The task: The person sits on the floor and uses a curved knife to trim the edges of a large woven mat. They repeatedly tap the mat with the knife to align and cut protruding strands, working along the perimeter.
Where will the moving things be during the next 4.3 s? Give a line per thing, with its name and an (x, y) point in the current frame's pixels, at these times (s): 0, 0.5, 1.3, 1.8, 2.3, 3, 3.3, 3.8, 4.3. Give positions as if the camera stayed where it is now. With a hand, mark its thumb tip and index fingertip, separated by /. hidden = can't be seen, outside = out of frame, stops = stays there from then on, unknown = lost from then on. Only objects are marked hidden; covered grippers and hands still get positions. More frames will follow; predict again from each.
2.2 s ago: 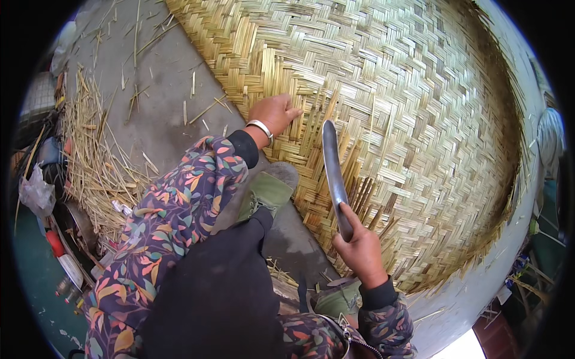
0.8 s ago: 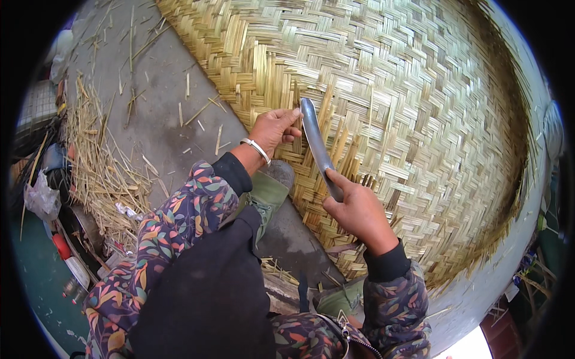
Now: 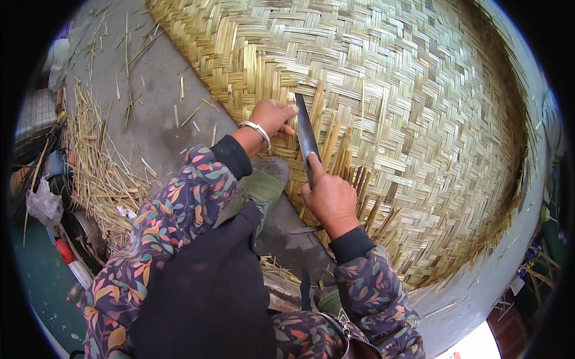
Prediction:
curved metal knife: (307, 142) (325, 192) (315, 165) (316, 157) (315, 151) (315, 146) (319, 154) (365, 204) (378, 244)
left hand: (298, 107)/(294, 114) (299, 117)/(280, 116) (302, 120)/(296, 128) (301, 111)/(302, 121) (302, 108)/(301, 120) (311, 118)/(300, 127) (305, 127)/(287, 125) (300, 120)/(287, 127) (282, 173)/(278, 170)
right hand: (310, 186)/(315, 155) (339, 251)/(341, 216) (326, 224)/(329, 190) (327, 211)/(330, 182) (322, 202)/(326, 174) (315, 186)/(321, 154) (325, 206)/(329, 176) (356, 268)/(372, 232) (347, 291)/(375, 262)

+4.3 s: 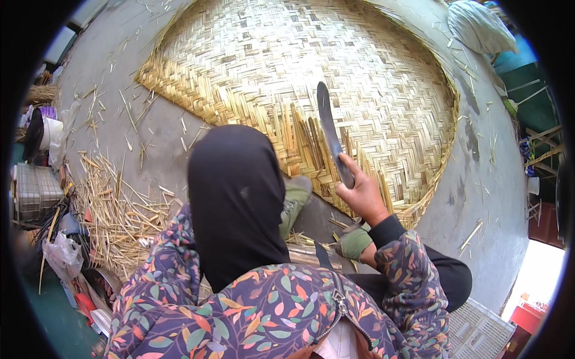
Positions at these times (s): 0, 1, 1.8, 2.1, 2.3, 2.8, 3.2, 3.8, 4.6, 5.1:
curved metal knife: (331, 135) (290, 129) (285, 132) (284, 134) (285, 132) (281, 132) (288, 137) (312, 132) (310, 139) (310, 137)
left hand: (265, 156)/(263, 159) (271, 126)/(266, 132) (270, 121)/(267, 130) (267, 119)/(264, 128) (267, 119)/(265, 129) (269, 120)/(267, 126) (272, 130)/(259, 136) (290, 124)/(285, 127) (285, 131)/(283, 133) (291, 131)/(289, 132)
right hand: (337, 185)/(342, 154) (305, 157)/(302, 143) (303, 157)/(298, 146) (299, 160)/(298, 150) (300, 159)/(297, 146) (290, 154)/(286, 138) (305, 165)/(300, 150) (326, 169)/(324, 146) (326, 174)/(322, 154) (324, 170)/(322, 151)

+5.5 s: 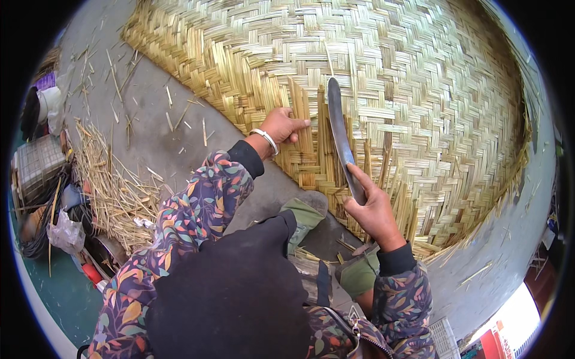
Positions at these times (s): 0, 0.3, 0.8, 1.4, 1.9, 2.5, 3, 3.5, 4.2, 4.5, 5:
curved metal knife: (341, 141) (331, 140) (329, 137) (329, 137) (319, 136) (315, 139) (313, 141) (310, 133) (314, 125) (314, 124) (324, 141)
left hand: (311, 123)/(306, 118) (305, 119)/(299, 117) (295, 100)/(296, 106) (308, 116)/(298, 112) (300, 111)/(294, 115) (290, 105)/(289, 114) (288, 105)/(286, 115) (299, 122)/(295, 127) (296, 103)/(294, 115) (301, 109)/(292, 118) (301, 123)/(276, 119)
right hand: (346, 200)/(351, 167) (343, 196)/(346, 163) (345, 191)/(346, 157) (344, 192)/(346, 159) (334, 196)/(337, 162) (333, 191)/(331, 164) (330, 190)/(327, 162) (316, 171)/(316, 142) (328, 155)/(321, 130) (328, 152)/(320, 131) (346, 185)/(338, 161)

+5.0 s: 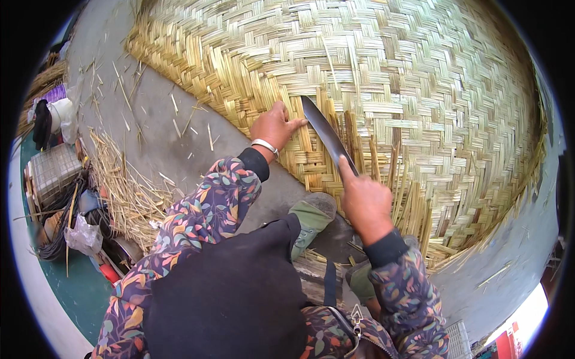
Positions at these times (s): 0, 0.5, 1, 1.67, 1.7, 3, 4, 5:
curved metal knife: (330, 140) (376, 138) (344, 146) (331, 152) (330, 152) (328, 146) (330, 142) (366, 182)
left hand: (306, 123)/(281, 120) (315, 106)/(313, 103) (323, 128)/(326, 126) (309, 128)/(310, 130) (309, 128)/(310, 129) (308, 124)/(309, 125) (314, 124)/(308, 129) (319, 123)/(298, 123)
right hand: (354, 186)/(345, 161) (378, 208)/(384, 169) (361, 216)/(362, 175) (352, 203)/(350, 175) (354, 203)/(352, 174) (348, 196)/(346, 165) (338, 181)/(336, 148) (387, 239)/(385, 204)

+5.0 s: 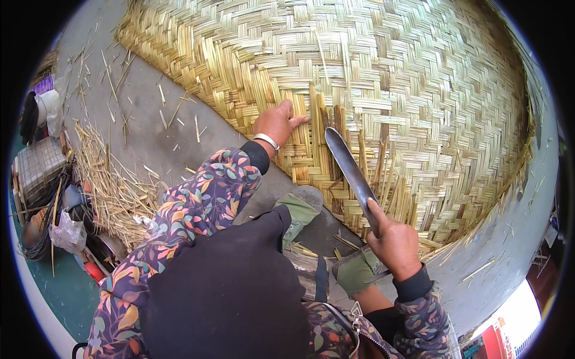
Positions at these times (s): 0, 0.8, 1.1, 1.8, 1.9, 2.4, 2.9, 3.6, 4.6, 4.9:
curved metal knife: (353, 176) (326, 157) (330, 157) (324, 143) (324, 142) (345, 169) (358, 159) (333, 168) (331, 152) (333, 153)
left hand: (308, 116)/(286, 116) (306, 124)/(302, 131) (310, 124)/(306, 131) (314, 124)/(306, 134) (315, 123)/(307, 134) (315, 133)/(295, 131) (321, 121)/(319, 112) (313, 125)/(312, 133) (321, 123)/(313, 132) (321, 135)/(305, 137)
right hand: (374, 232)/(372, 198) (344, 211)/(339, 182) (346, 211)/(346, 180) (327, 181)/(329, 149) (328, 182)/(330, 150) (365, 224)/(364, 192) (366, 226)/(367, 188) (355, 221)/(348, 189) (336, 193)/(339, 163) (339, 195)/(341, 165)

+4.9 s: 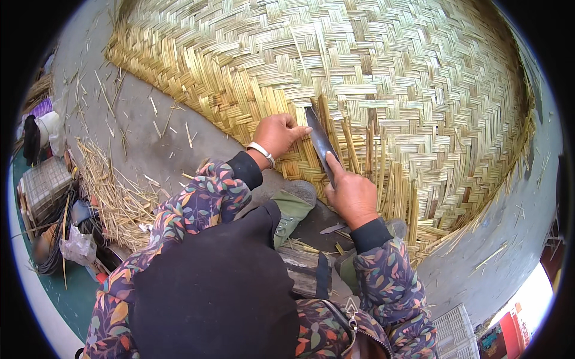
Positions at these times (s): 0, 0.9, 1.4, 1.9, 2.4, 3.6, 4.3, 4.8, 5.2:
curved metal knife: (322, 144) (361, 162) (335, 176) (348, 170) (337, 168) (335, 152) (365, 195) (369, 177) (346, 181)
left hand: (308, 128)/(293, 132) (324, 122)/(316, 113) (318, 127)/(318, 130) (316, 130)/(313, 134) (319, 134)/(317, 135) (318, 129)/(322, 141) (323, 139)/(303, 140) (336, 134)/(335, 130) (324, 138)/(325, 146)
right hand: (333, 187)/(331, 156) (377, 226)/(376, 190) (363, 232)/(355, 197) (379, 228)/(370, 194) (368, 228)/(357, 193) (347, 196)/(345, 163) (386, 245)/(383, 212) (385, 242)/(383, 205) (368, 234)/(358, 203)

